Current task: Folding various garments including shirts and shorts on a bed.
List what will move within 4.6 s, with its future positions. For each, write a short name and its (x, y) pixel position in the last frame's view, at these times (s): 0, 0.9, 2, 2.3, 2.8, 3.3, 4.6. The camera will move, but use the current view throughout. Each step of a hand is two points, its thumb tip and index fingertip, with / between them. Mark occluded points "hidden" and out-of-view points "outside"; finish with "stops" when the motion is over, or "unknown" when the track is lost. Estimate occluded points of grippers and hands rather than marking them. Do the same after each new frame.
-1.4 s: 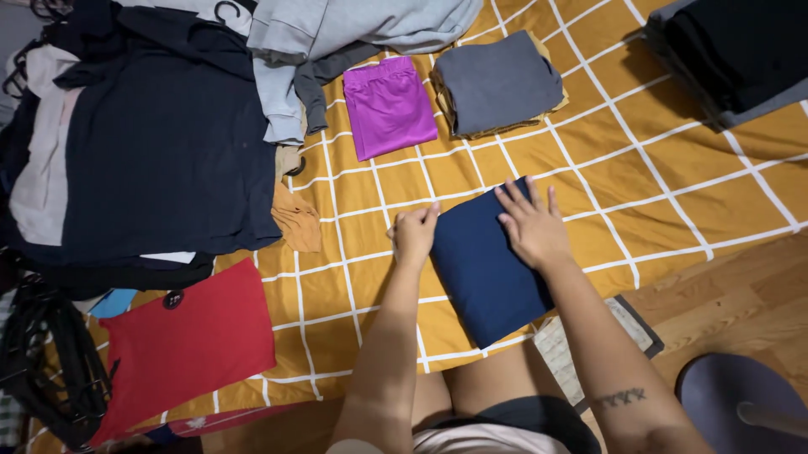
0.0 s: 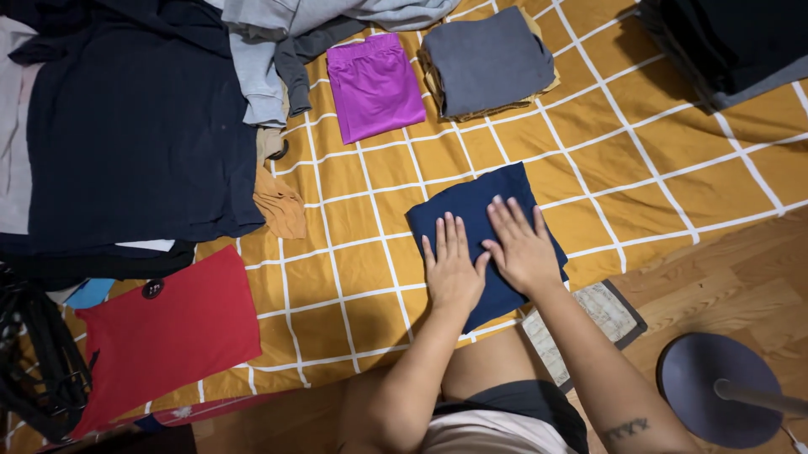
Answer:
folded navy blue shorts: (486, 246) (499, 267) (488, 128) (482, 40) (483, 48) (483, 56) (480, 47)
left hand: (487, 254)/(455, 219) (453, 265)/(443, 234) (443, 139)/(427, 108) (442, 52)/(412, 47) (456, 86)/(430, 47) (459, 92)/(433, 60) (442, 86)/(415, 58)
right hand: (486, 243)/(492, 207) (543, 240)/(533, 250) (572, 137)/(555, 136) (550, 67)/(549, 59) (548, 79)/(543, 73) (552, 86)/(550, 77) (479, 60)/(489, 26)

